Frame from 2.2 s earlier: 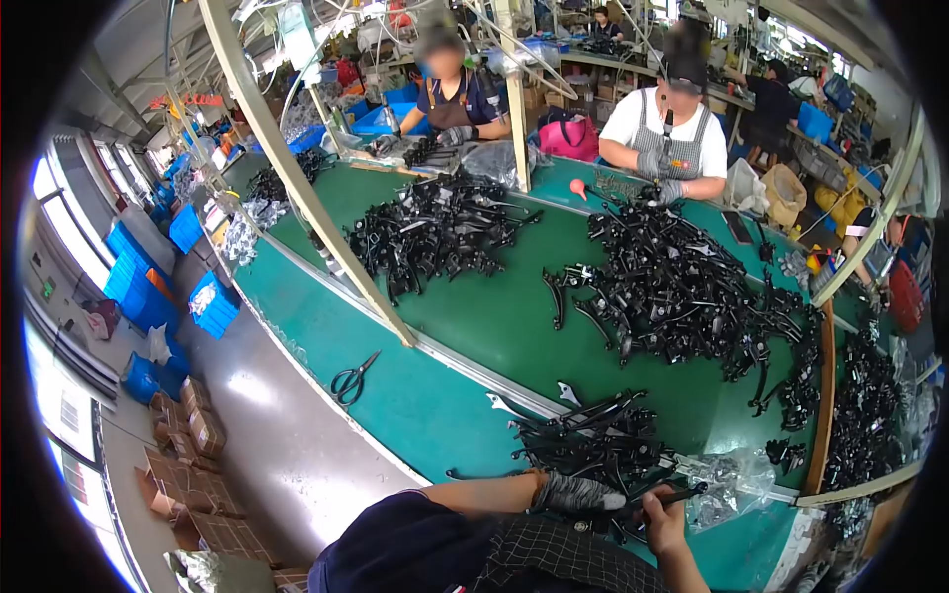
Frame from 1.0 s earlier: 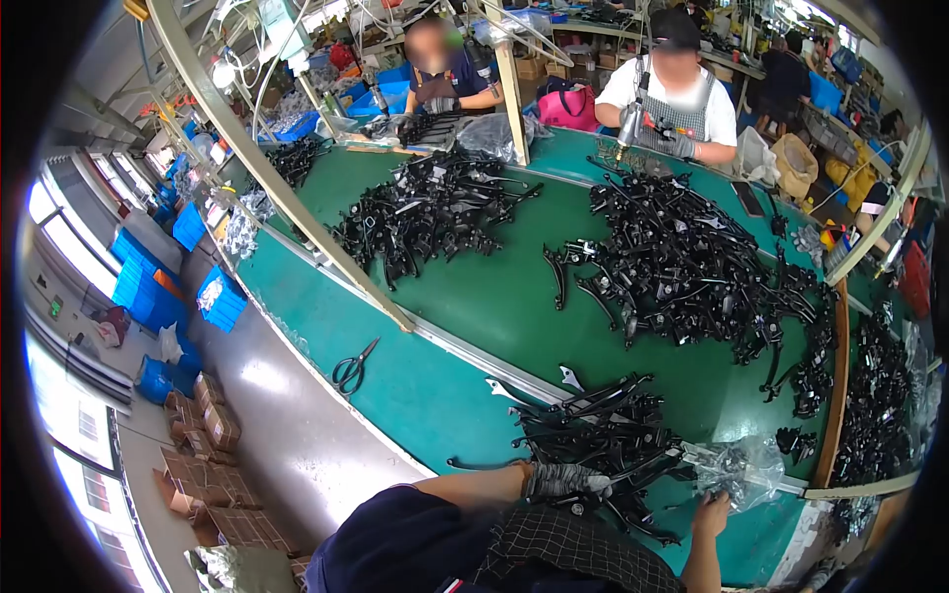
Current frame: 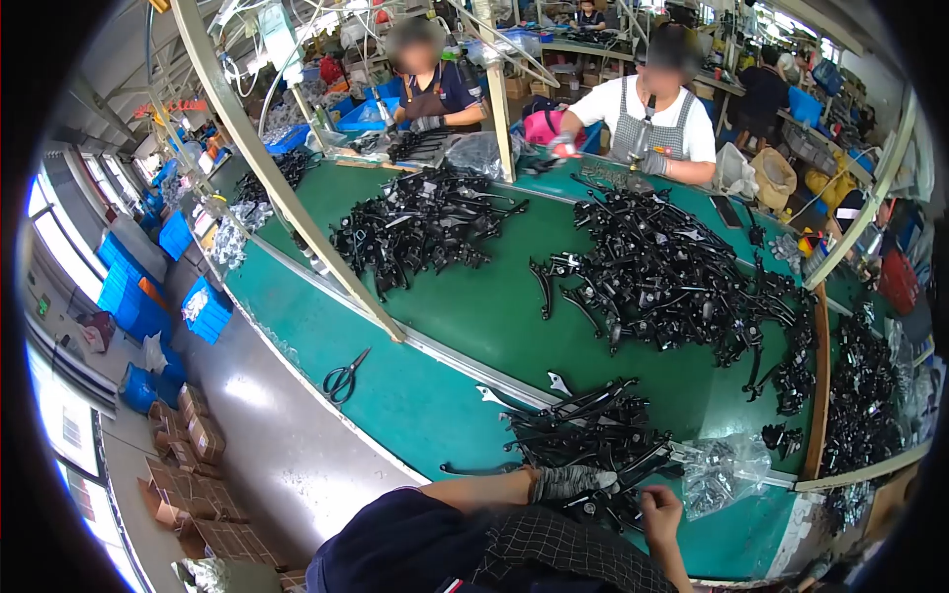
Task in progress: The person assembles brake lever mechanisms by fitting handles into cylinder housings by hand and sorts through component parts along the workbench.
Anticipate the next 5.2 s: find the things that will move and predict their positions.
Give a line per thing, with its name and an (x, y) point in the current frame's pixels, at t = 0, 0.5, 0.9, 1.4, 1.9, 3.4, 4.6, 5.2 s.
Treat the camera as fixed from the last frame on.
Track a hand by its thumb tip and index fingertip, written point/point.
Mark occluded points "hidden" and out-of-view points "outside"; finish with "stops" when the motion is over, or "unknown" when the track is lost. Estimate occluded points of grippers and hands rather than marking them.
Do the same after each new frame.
black brake lever handle: (641, 464) (643, 482) (641, 489) (645, 487) (655, 456) hidden hidden hidden
black brake cylinder housing: (589, 503) (583, 518) (581, 518) (585, 520) (620, 473) hidden hidden hidden
black brake lever handle: hidden hidden hidden hidden hidden (744, 412) (626, 486) (630, 468)
black brake cylinder housing: hidden hidden hidden hidden hidden (614, 458) (565, 518) (577, 499)
left hand: (610, 478)/(618, 487) (617, 496)/(622, 504) (603, 505)/(609, 506) (612, 504)/(622, 516) (629, 447)/(637, 445) (620, 440)/(627, 448) (603, 501)/(591, 520) (602, 473)/(603, 487)
right hand: (646, 496)/(645, 492) (619, 509)/(621, 505) (609, 520)/(616, 515) (605, 533)/(636, 524) (656, 474)/(661, 472) (734, 419)/(735, 424) (597, 520)/(621, 515) (640, 500)/(648, 494)

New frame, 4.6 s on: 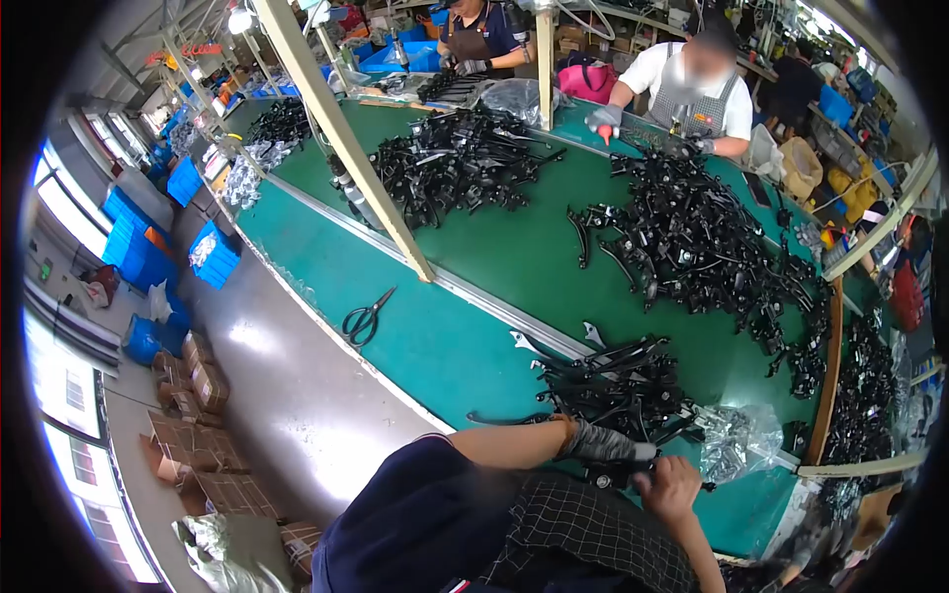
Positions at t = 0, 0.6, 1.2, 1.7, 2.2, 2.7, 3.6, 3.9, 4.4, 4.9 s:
black brake lever handle: (667, 442) (666, 425) (695, 402) (674, 414) (665, 416) (677, 420) (718, 463) (697, 456) (703, 434) hidden
black brake cylinder housing: (608, 473) (617, 453) (657, 443) (626, 460) (623, 464) (624, 465) (648, 496) (621, 487) (662, 447) hidden
left hand: (648, 455)/(632, 476) (643, 428)/(639, 443) (681, 414)/(673, 429) (650, 429)/(646, 445) (640, 434)/(639, 451) (646, 435)/(645, 449) (684, 477)/(679, 483) (655, 478)/(645, 486) (683, 422)/(687, 422) (720, 227)/(724, 197)
right hand: (635, 476)/(659, 472) (669, 460)/(677, 454) (694, 458)/(700, 468) (672, 472)/(680, 475) (655, 483)/(667, 488) (649, 484)/(655, 491) (660, 489)/(674, 480) (652, 506)/(670, 497) (679, 455)/(688, 462) (775, 361)/(782, 363)

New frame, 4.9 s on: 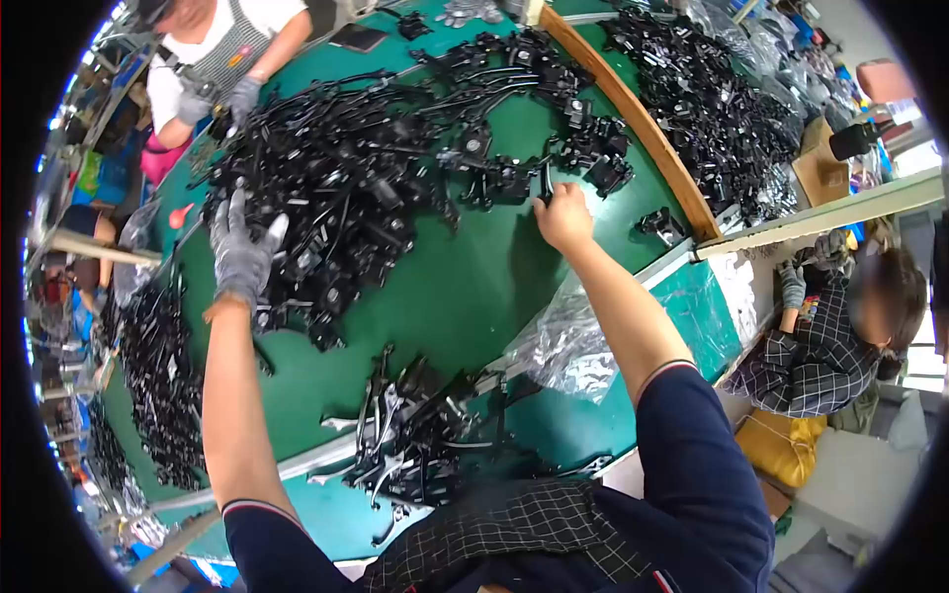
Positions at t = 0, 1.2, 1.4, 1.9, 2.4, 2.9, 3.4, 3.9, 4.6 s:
black brake lever handle: (546, 184) (510, 492) (550, 525) (541, 545) (498, 497) (470, 487) (470, 529) (504, 558) (491, 489)
black brake cylinder housing: hidden (448, 547) (455, 579) (485, 584) (469, 562) (461, 551) (481, 569) outside (452, 536)
left hand: (272, 217)/(237, 183) (427, 538)/(444, 499) (440, 570)/(468, 540) (478, 572)/(510, 550) (473, 549)/(493, 524) (451, 531)/(476, 517) (458, 553)/(486, 542) (494, 592)/(500, 568) (444, 528)/(461, 497)
right hand: (540, 203)/(553, 190) (488, 512)/(493, 512) (523, 534)/(524, 533) (561, 526)/(546, 531) (544, 437)/(547, 430) (557, 389)/(566, 376) (490, 558)/(490, 549) (497, 584)/(500, 577) (475, 514)/(500, 494)

